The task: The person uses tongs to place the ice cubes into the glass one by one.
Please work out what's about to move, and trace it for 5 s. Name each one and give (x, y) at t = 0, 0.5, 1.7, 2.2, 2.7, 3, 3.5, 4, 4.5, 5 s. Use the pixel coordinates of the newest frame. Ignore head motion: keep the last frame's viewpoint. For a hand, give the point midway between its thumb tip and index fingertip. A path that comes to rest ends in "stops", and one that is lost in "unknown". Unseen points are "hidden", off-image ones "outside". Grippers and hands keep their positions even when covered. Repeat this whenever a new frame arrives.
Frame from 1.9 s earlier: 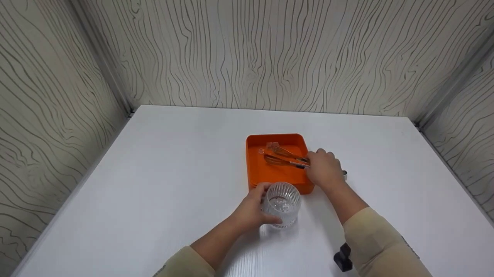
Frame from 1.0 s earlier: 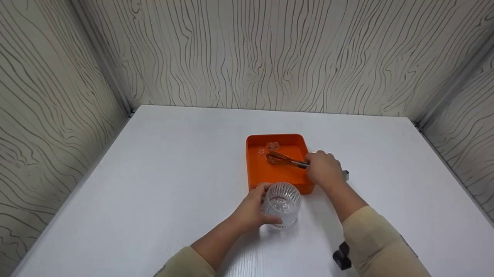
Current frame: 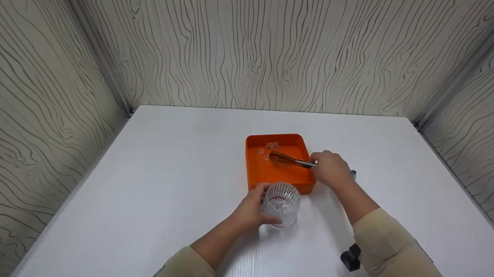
metal tongs: (303, 163) (308, 161) (313, 170) (314, 180) (314, 186) (314, 189) (314, 190) (314, 190) (312, 186) (308, 174)
clear ice cube: (275, 156) (277, 153) (281, 164) (281, 175) (280, 182) hidden hidden hidden hidden hidden
right hand: (318, 173) (325, 174) (338, 183) (339, 191) (340, 197) (339, 199) (337, 200) (337, 200) (336, 197) (332, 187)

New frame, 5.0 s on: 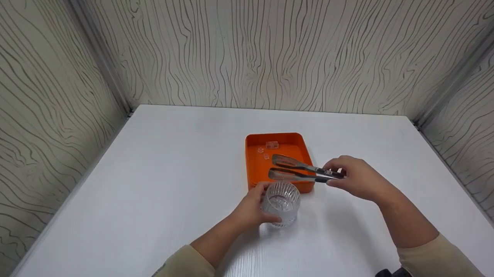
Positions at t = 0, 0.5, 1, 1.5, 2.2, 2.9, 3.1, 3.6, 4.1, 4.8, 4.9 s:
metal tongs: (308, 173) (304, 159) (298, 157) (294, 159) (292, 161) (292, 162) (293, 163) (294, 163) (297, 161) (304, 160) (306, 162)
right hand: (331, 185) (323, 174) (313, 170) (307, 172) (306, 173) (306, 174) (306, 175) (307, 174) (311, 172) (324, 173) (326, 174)

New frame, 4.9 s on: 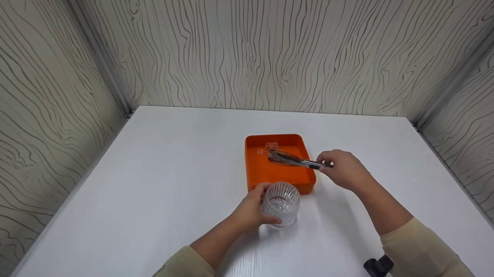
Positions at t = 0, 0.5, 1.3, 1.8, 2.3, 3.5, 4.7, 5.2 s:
metal tongs: (306, 163) (311, 172) (311, 187) (312, 188) (312, 187) (307, 170) (293, 157) (287, 158)
clear ice cube: (273, 155) (278, 167) (279, 184) hidden hidden hidden hidden hidden
right hand: (325, 176) (335, 184) (337, 197) (336, 198) (337, 197) (329, 182) (305, 169) (300, 168)

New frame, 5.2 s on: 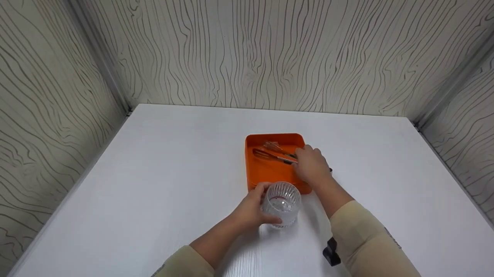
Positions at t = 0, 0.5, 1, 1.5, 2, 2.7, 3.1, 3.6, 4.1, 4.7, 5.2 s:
metal tongs: (288, 158) (286, 158) (285, 158) (287, 160) (289, 160) (298, 156) (303, 158) (313, 164) (317, 177) (318, 184) (315, 190)
clear ice cube: hidden hidden (259, 152) (259, 153) (260, 154) (265, 147) (270, 148) (281, 155) (284, 170) (284, 178) hidden
right hand: (300, 168) (299, 167) (299, 168) (299, 170) (301, 171) (311, 167) (320, 170) (333, 178) (341, 190) (343, 197) (340, 200)

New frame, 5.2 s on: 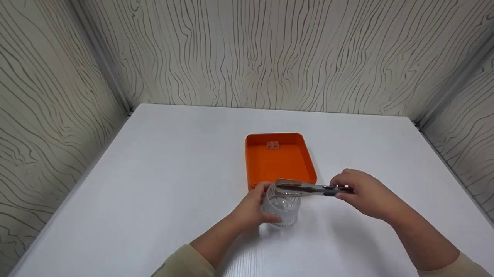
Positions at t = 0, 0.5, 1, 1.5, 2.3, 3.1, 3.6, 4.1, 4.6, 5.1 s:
metal tongs: (315, 189) (315, 189) (315, 189) (315, 188) (313, 165) (305, 154) (300, 154) (297, 155) (296, 156) (291, 158)
clear ice cube: (276, 145) (276, 145) (276, 145) (276, 145) (276, 145) (275, 145) (274, 145) (270, 147) (267, 150) (263, 152)
right hand: (340, 200) (338, 199) (337, 199) (336, 198) (334, 178) (321, 167) (316, 166) (314, 168) (311, 166) (307, 169)

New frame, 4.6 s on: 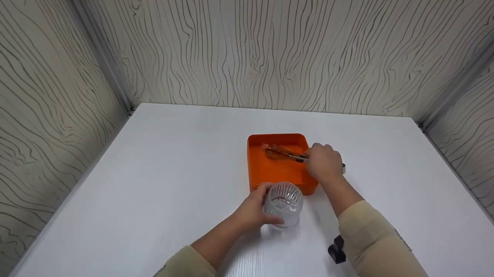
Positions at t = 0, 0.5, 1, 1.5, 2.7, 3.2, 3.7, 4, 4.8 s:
metal tongs: (298, 157) (293, 159) (294, 159) (299, 160) (287, 160) (288, 161) (292, 160) (298, 163) (300, 166)
clear ice cube: (269, 151) (265, 153) (265, 154) (261, 156) (261, 156) (259, 157) (262, 161) (267, 165) (271, 163)
right hand: (313, 167) (309, 170) (310, 168) (315, 170) (299, 169) (300, 171) (306, 170) (312, 173) (312, 175)

